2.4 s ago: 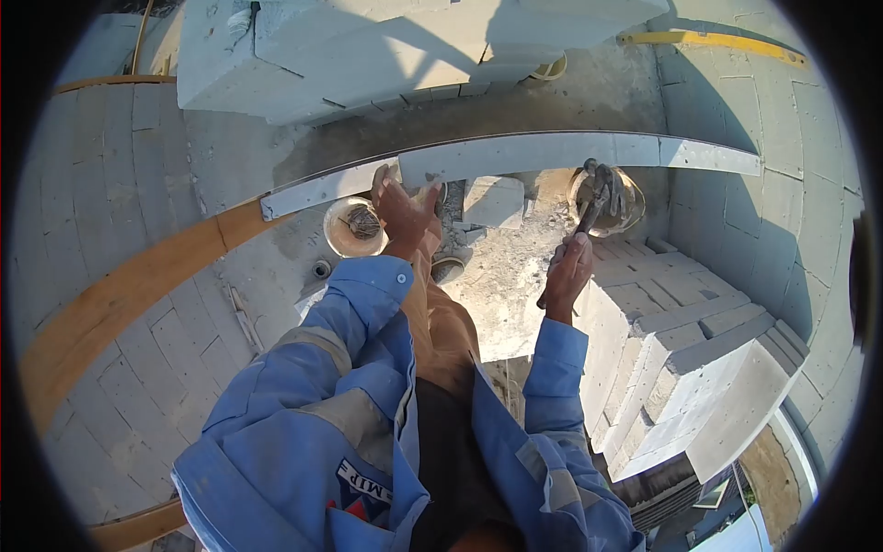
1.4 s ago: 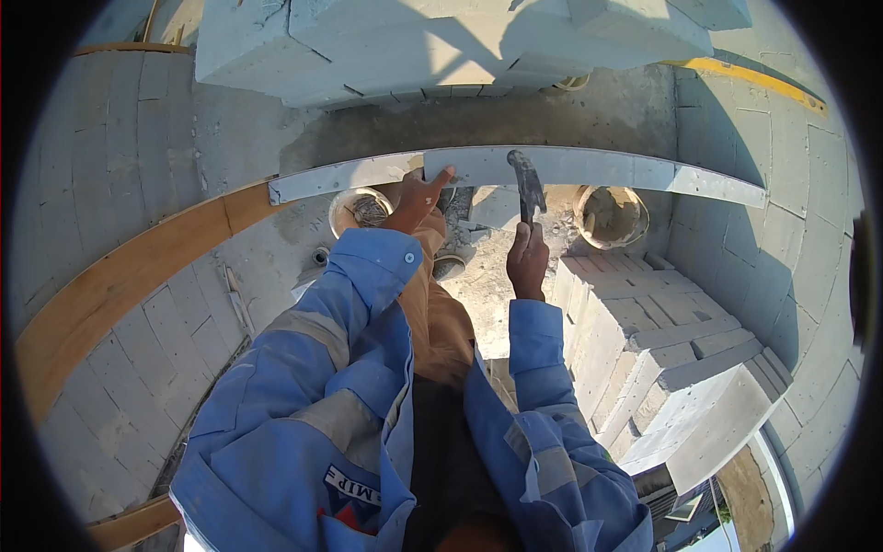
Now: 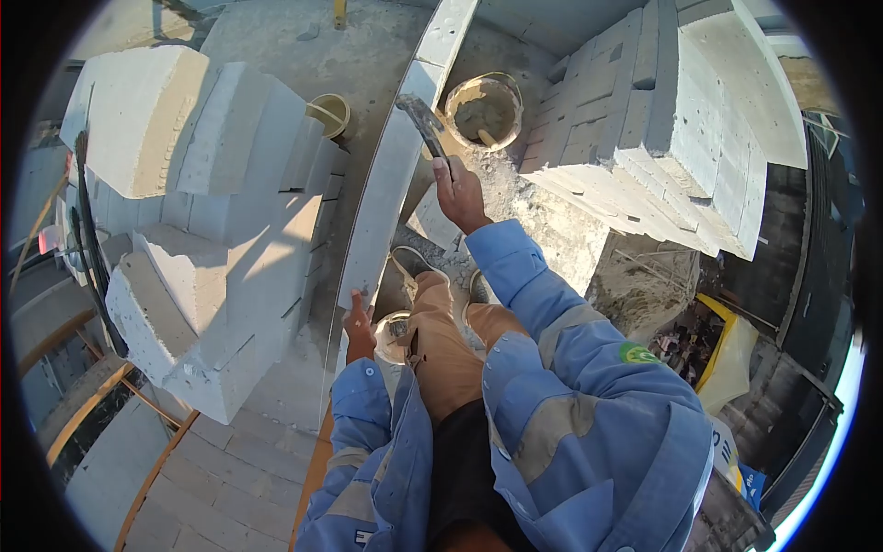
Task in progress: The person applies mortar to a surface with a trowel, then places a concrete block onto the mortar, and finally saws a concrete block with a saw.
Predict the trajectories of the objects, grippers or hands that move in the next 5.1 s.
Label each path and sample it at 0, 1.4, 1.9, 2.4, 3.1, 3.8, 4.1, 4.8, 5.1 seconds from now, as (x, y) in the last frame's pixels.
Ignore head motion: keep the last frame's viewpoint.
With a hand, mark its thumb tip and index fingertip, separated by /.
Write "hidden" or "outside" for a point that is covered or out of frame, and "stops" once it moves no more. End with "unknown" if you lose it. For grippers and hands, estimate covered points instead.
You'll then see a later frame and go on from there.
claw hammer: (428, 134) (419, 259) (592, 312) (582, 287) (461, 289) (411, 279) (380, 273) (487, 252) (688, 193)
left hand: (353, 289)/(359, 298) (354, 289)/(363, 299) (381, 287)/(363, 287) (439, 350)/(429, 352) (390, 323)/(385, 326) (354, 294)/(366, 298) (352, 297)/(362, 299) (356, 290)/(368, 300) (359, 304)/(367, 317)
right hand: (436, 163)/(443, 173) (429, 277)/(448, 272) (585, 328)/(598, 325) (574, 316)/(587, 312) (483, 303)/(500, 291) (388, 302)/(412, 302) (385, 293)/(400, 294) (487, 274)/(509, 273) (683, 204)/(694, 220)

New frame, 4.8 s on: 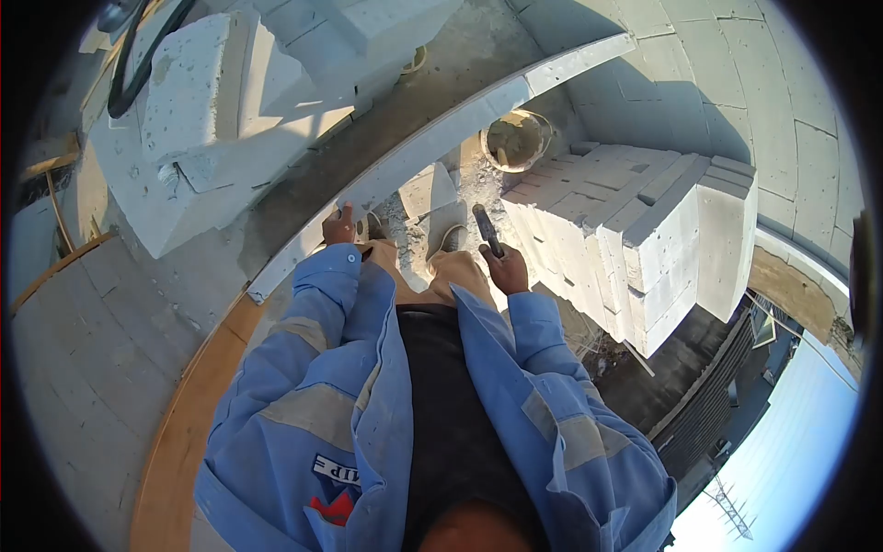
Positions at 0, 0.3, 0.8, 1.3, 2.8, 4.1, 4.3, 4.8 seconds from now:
claw hammer: (488, 233) (636, 278) (675, 268) hidden hidden hidden hidden hidden
long grey concrete block: hidden hidden hidden (370, 359) (370, 359) (390, 314) stops
short grey concrete block: hidden hidden hidden (403, 360) (403, 360) (386, 373) (372, 378) (383, 382)
left hand: (349, 202)/(347, 217) (346, 215)/(339, 231) (441, 285)/(426, 282) (470, 334)/(463, 332) (447, 360)/(441, 365) (395, 361)/(396, 383) (384, 365)/(382, 389) (402, 350)/(388, 372)
right hand: (482, 248)/(492, 258) (630, 282)/(630, 297) (650, 239)/(655, 233) (543, 248)/(547, 240) (410, 330)/(406, 323) (405, 291)/(382, 300) (404, 288)/(380, 296) (403, 302)/(380, 304)

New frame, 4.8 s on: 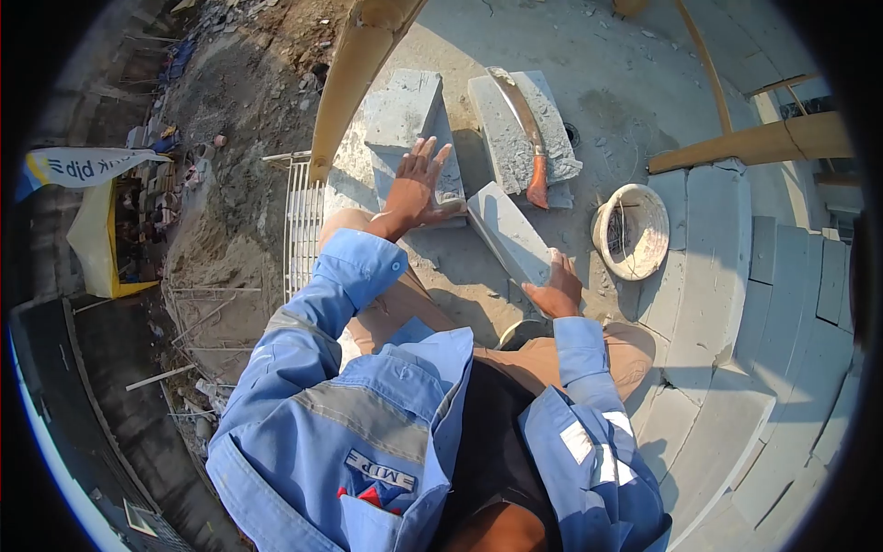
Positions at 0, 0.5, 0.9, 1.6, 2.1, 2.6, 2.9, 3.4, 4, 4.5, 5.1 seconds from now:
long grey concrete block: (512, 237) (465, 272) (391, 219) (375, 204) stops
machete with reddish handle: (528, 128) (528, 128) (528, 128) (529, 135) (510, 195) (502, 180) (483, 197) (488, 183) (485, 186) (470, 186) (471, 202)
left hand: (461, 209)/(446, 145) (470, 302)/(485, 253) (378, 249)/(372, 198) (432, 223)/(420, 163) (446, 221)/(425, 162) (454, 214)/(418, 168) (451, 215)/(416, 172) (451, 219)/(418, 170) (448, 216)/(422, 166) (451, 218)/(416, 171) (450, 218)/(417, 172)
right hand: (528, 285)/(555, 250) (514, 309)/(518, 262) (489, 211)/(489, 187) (528, 167)/(541, 162) (498, 246)/(500, 250) (522, 224)/(492, 236) (499, 221)/(482, 238) (500, 225)/(479, 243) (498, 231)/(479, 237) (482, 219)/(474, 234) (492, 227)/(476, 240)

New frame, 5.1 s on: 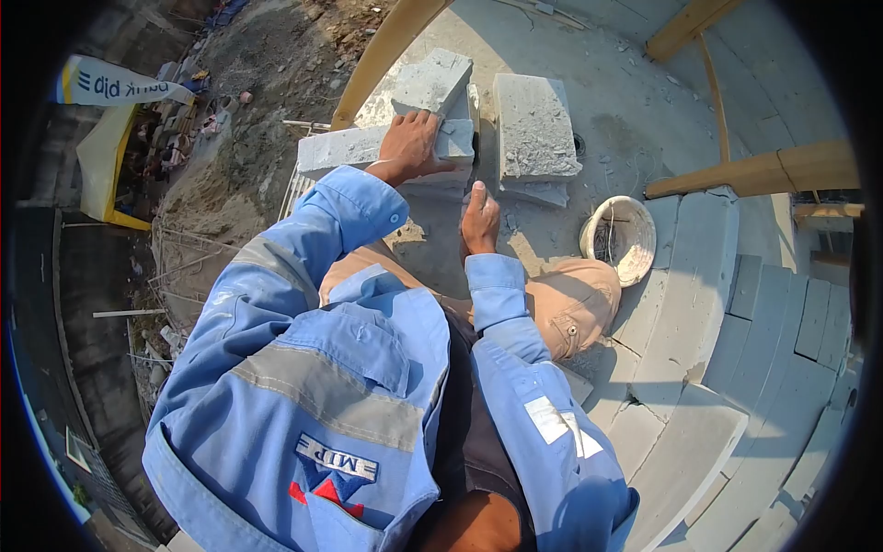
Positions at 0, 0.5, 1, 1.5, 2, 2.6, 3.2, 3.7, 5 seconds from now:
machete with reddish handle: (475, 159) (496, 153) (481, 163) (482, 157) (484, 158) (480, 161) (484, 159) (472, 167) (481, 163)

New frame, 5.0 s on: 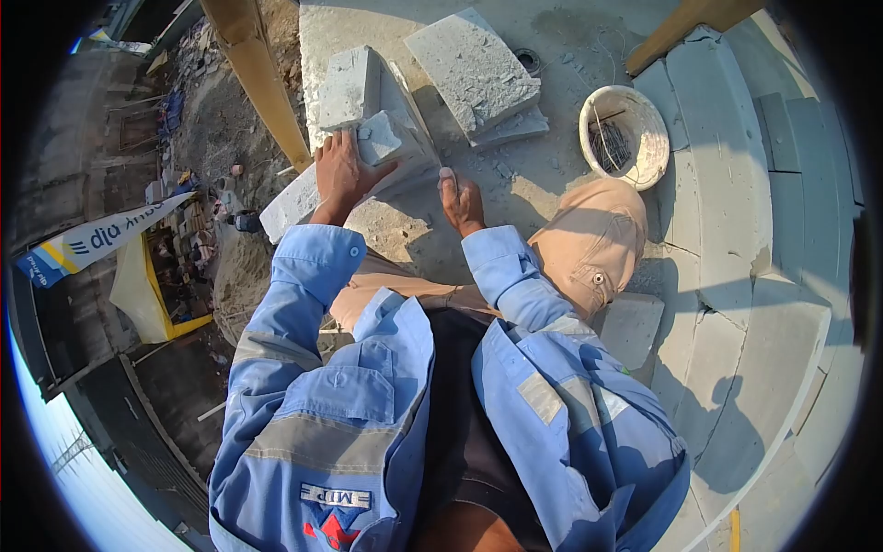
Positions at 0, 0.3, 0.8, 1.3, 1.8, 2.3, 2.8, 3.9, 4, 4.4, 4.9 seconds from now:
right hand: (442, 171)/(441, 183) (439, 176)/(437, 188) (444, 177)/(447, 191) (446, 179)/(449, 201) (449, 179)/(446, 198) (446, 178)/(445, 193) (446, 178)/(449, 202) (447, 178)/(448, 198) (448, 177)/(445, 196) stops

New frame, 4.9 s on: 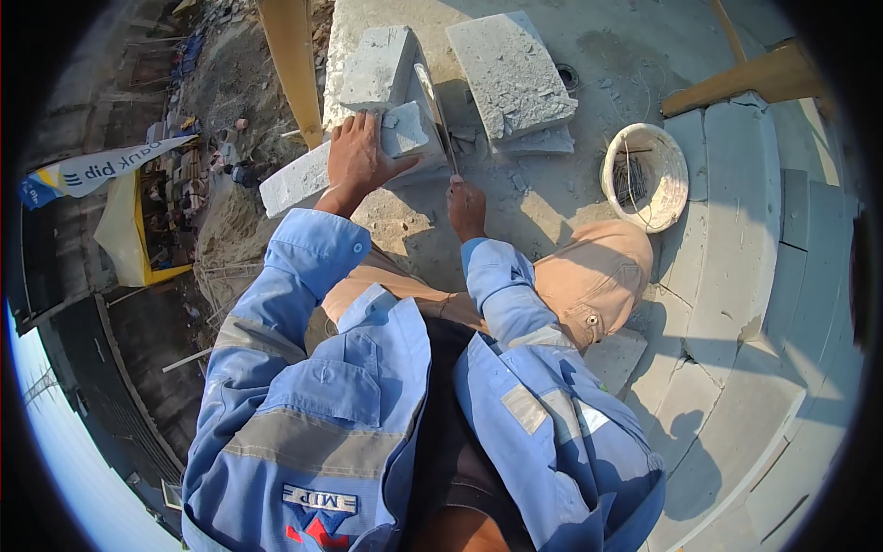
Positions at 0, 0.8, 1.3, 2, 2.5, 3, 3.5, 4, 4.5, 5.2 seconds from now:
machete with reddish handle: (444, 142) (447, 141) (447, 134) (446, 146) (453, 139) (447, 137) (447, 141) (445, 124) (445, 146) (442, 111)
right hand: (455, 178)/(452, 198) (459, 172)/(450, 196) (459, 170)/(453, 189) (451, 174)/(450, 194) (458, 173)/(452, 187) (455, 175)/(448, 189) (455, 175)/(452, 192) (454, 163)/(446, 178) (453, 177)/(454, 198) (457, 155)/(447, 178)

